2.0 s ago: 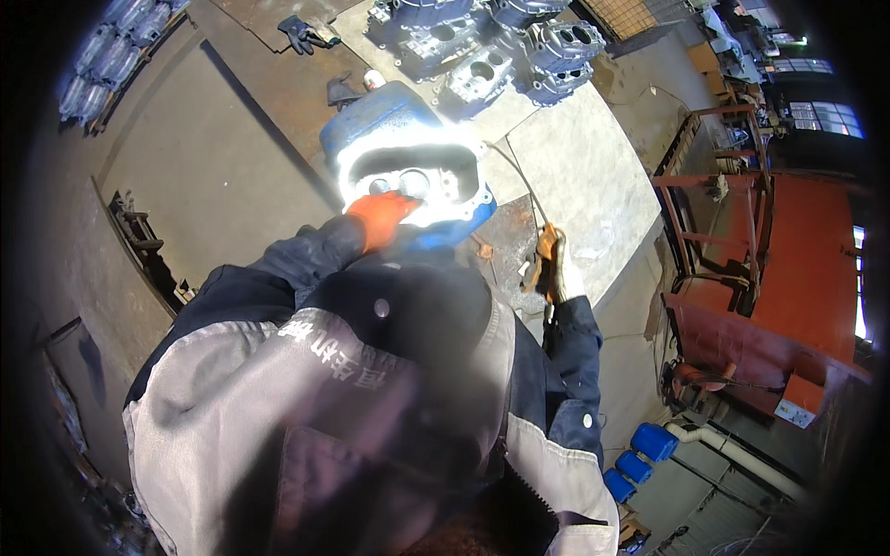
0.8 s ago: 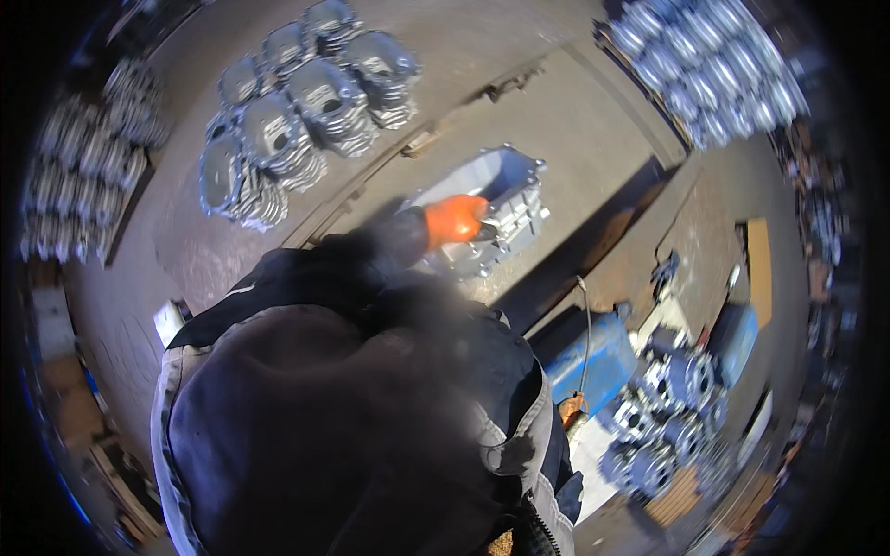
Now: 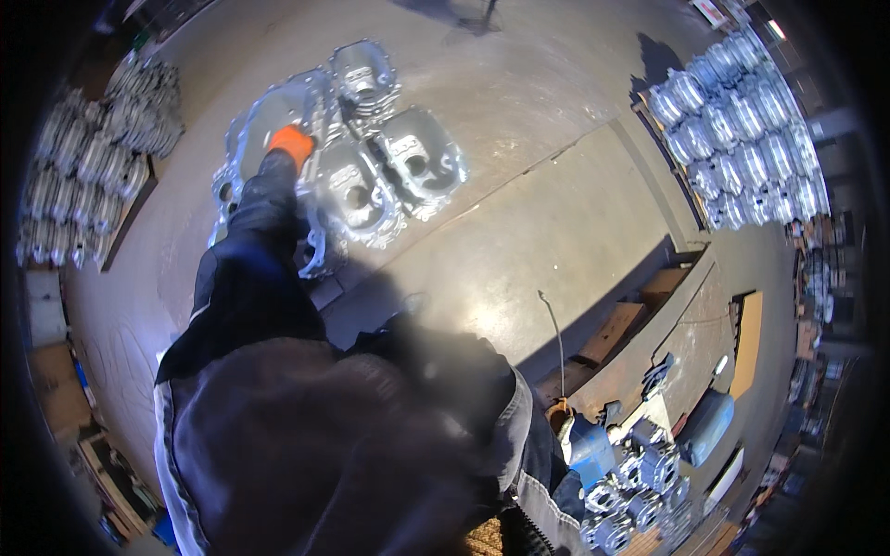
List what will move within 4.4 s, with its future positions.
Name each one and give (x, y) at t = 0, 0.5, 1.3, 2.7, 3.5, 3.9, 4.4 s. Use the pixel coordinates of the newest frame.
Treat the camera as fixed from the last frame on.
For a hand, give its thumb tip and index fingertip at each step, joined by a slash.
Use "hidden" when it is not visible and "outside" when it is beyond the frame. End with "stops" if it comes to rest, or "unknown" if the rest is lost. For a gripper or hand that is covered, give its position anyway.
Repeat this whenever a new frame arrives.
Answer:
cast aluminium engine housing: (282, 136) (292, 117) hidden hidden hidden hidden hidden
cast aluminium engine housing: (655, 460) (655, 460) (655, 460) (620, 477) (563, 487) (568, 496) (563, 499)
orange air blow gun with long nozzle: (559, 414) (543, 417) (462, 533) (493, 531) (518, 555) outside (437, 550)
left hand: (309, 143)/(302, 140) (305, 119)/(290, 107) (620, 431)/(645, 429) (634, 465)/(633, 467) (542, 478)/(559, 489) (546, 494)/(567, 497) (557, 491)/(571, 495)
right hand: (563, 399)/(549, 393) (552, 429)/(539, 412) (465, 547)/(473, 531) (489, 542)/(493, 529) outside/(514, 546) outside outside/(444, 549)

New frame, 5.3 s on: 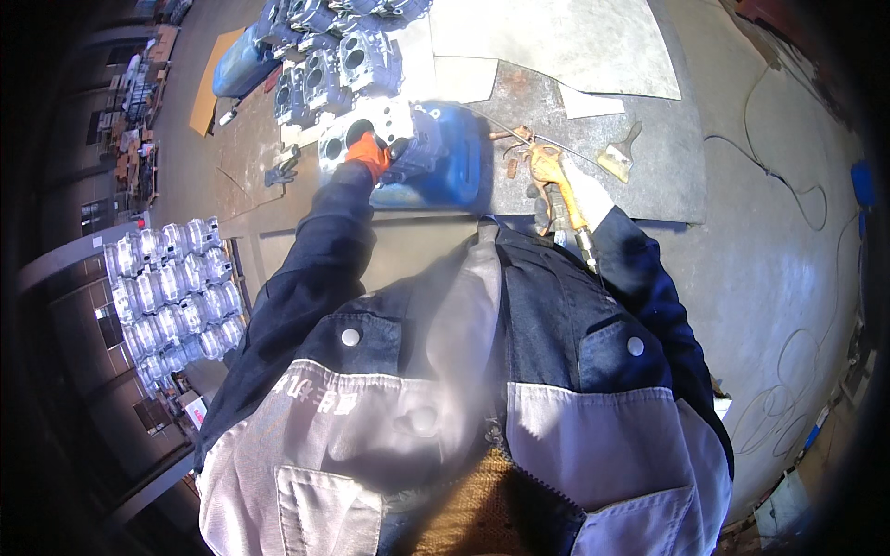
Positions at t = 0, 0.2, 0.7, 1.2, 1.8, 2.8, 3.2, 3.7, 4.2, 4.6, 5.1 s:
cast aluminium engine housing: (378, 142) (377, 142) (386, 142) (380, 149) (388, 157) stops
orange air blow gun with long nozzle: (548, 170) (549, 184) (558, 189) (582, 229) (534, 169) (541, 163) (539, 168) (543, 169) (534, 171) (547, 189) (550, 186)
left hand: (389, 148)/(369, 137) (389, 148)/(370, 136) (391, 134)/(383, 136) (389, 190)/(372, 156) (366, 196)/(366, 172) (365, 201)/(367, 172) stops
right hand: (564, 154)/(536, 164) (566, 172)/(543, 179) (573, 181)/(547, 190) (593, 208)/(569, 208) (547, 156)/(527, 163) (546, 153)/(529, 153) (553, 154)/(534, 158) (558, 155)/(536, 159) (547, 158)/(529, 158) (558, 179)/(536, 184) (560, 177)/(537, 180)

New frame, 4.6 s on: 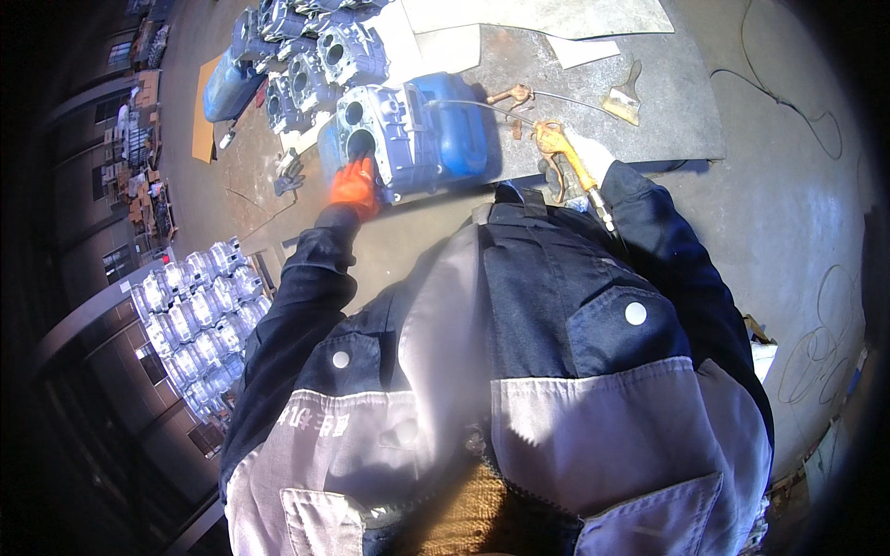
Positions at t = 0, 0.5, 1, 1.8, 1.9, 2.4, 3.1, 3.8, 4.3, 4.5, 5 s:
cast aluminium engine housing: (385, 142) (384, 142) (385, 142) (385, 141) (385, 141) (384, 141) (386, 143) (378, 130) (384, 133) (385, 130) (342, 129)
orange air blow gun with long nozzle: (553, 142) (555, 137) (546, 145) (559, 156) (563, 153) (552, 156) (530, 118) (581, 148) (550, 112) (525, 79) (500, 73)
left hand: (371, 195)/(365, 158) (370, 195)/(364, 160) (371, 194)/(365, 158) (372, 195)/(365, 159) (372, 196)/(364, 161) (372, 194)/(365, 161) (368, 194)/(367, 160) (391, 142)/(372, 129) (399, 155)/(388, 136) (395, 161)/(395, 141) (366, 134)/(372, 114)
right hand: (563, 129)/(541, 139) (564, 126)/(541, 134) (551, 134)/(531, 134) (568, 141)/(548, 150) (571, 142)/(548, 147) (561, 137)/(544, 150) (542, 104)/(534, 128) (590, 136)/(576, 160) (575, 94)/(542, 102) (546, 58)/(510, 58) (514, 57)/(483, 55)

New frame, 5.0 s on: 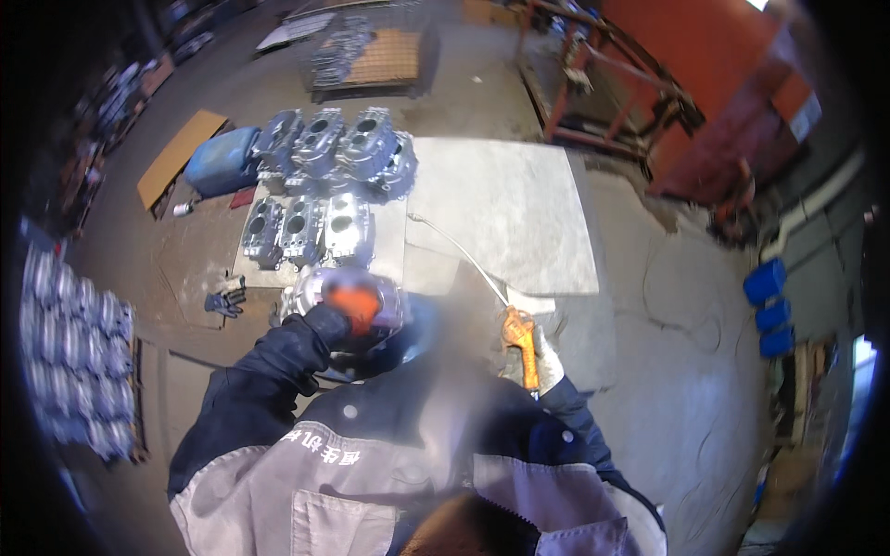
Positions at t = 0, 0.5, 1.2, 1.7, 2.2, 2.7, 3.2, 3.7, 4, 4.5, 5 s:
orange air blow gun with long nozzle: (520, 334) (488, 321) (541, 365) (522, 359) (530, 360) (523, 366) (521, 367) (527, 374) (524, 374) stops
left hand: (366, 326)/(375, 309) (419, 339)/(412, 330) (370, 347)/(375, 339) stops
right hand: (537, 328)/(510, 315) (505, 313)/(494, 337) (555, 353)/(529, 358) (535, 344)/(511, 350) (543, 350)/(521, 362) (533, 359)/(514, 362) (533, 355)/(512, 362) (540, 360)/(519, 366) (536, 359)/(515, 363) stops

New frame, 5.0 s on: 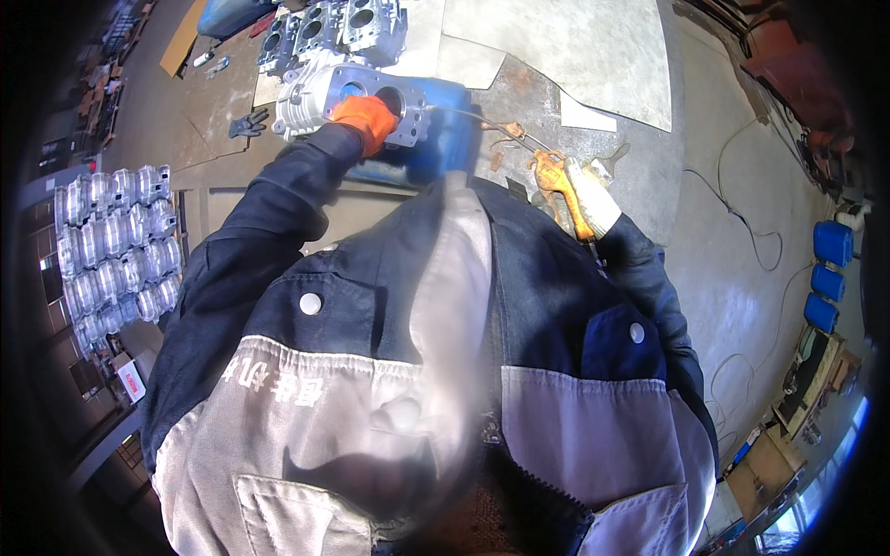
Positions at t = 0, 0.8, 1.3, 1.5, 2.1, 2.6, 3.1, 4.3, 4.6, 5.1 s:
cast aluminium engine housing: (348, 103) (349, 104) (378, 121) (373, 115) (374, 115) (373, 115) (371, 115) (318, 119) (318, 127) (306, 141)
orange air blow gun with long nozzle: (552, 177) (561, 196) (585, 176) (510, 196) (541, 198) (538, 205) (537, 161) (477, 106) (439, 106) (462, 119)
left hand: (373, 136)/(381, 130) (372, 134)/(380, 127) (347, 99)/(354, 94) (340, 115)/(338, 101) (359, 122)/(344, 93) (358, 121)/(346, 98) (360, 113)/(349, 104) (326, 122)/(312, 119) (315, 130)/(310, 128) (284, 154)/(288, 147)
right hand: (575, 162)/(543, 163) (572, 185)/(545, 184) (603, 166)/(570, 166) (512, 190)/(495, 183) (544, 192)/(538, 211) (551, 219)/(532, 196) (544, 153)/(525, 161) (483, 87)/(477, 95) (441, 92)/(445, 105) (467, 97)/(458, 112)

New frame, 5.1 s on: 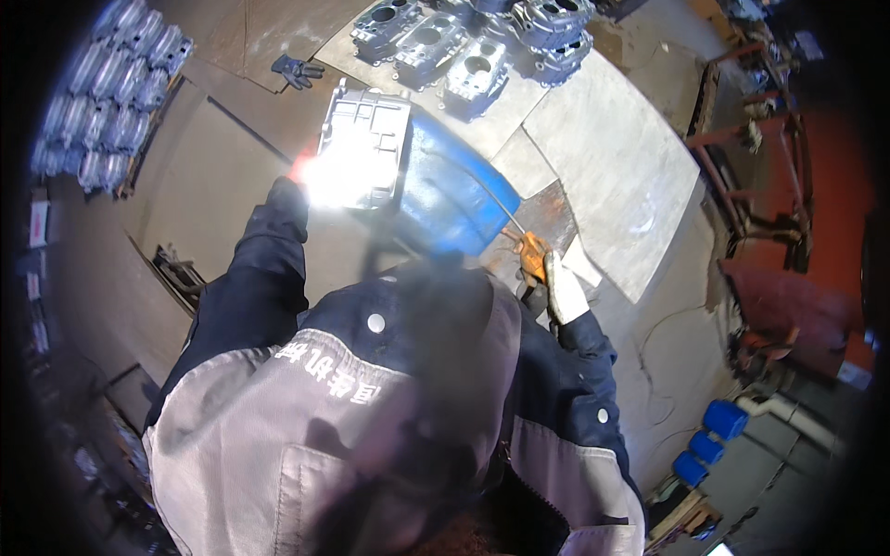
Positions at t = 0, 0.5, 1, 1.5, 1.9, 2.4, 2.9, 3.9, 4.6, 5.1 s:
cast aluminium engine housing: hidden hidden hidden hidden (264, 525) (264, 525) (264, 525) (270, 514) outside (332, 530)
cast aluminium engine housing: (362, 150) (365, 135) (343, 132) (308, 329) (388, 482) outside (284, 555) (281, 549) stops
orange air blow gun with long nozzle: (533, 257) (485, 234) (529, 324) (544, 252) (412, 290) (314, 386) (296, 411) (280, 404) (247, 386) (274, 382)
left hand: (334, 147)/(337, 139) (394, 166)/(400, 138) (387, 158)/(381, 154) (306, 329)/(301, 322) (387, 477)/(387, 479) outside (291, 554)/(288, 553) (296, 521)/(296, 520) outside (352, 524)/(357, 524)
right hand: (552, 248)/(529, 245) (492, 238)/(480, 243) (540, 325)/(523, 322) (554, 240)/(535, 234) (398, 293)/(400, 275) (289, 397)/(303, 376) (262, 415)/(278, 394) (253, 410)/(270, 393) (235, 396)/(253, 380) (254, 385)/(274, 369)

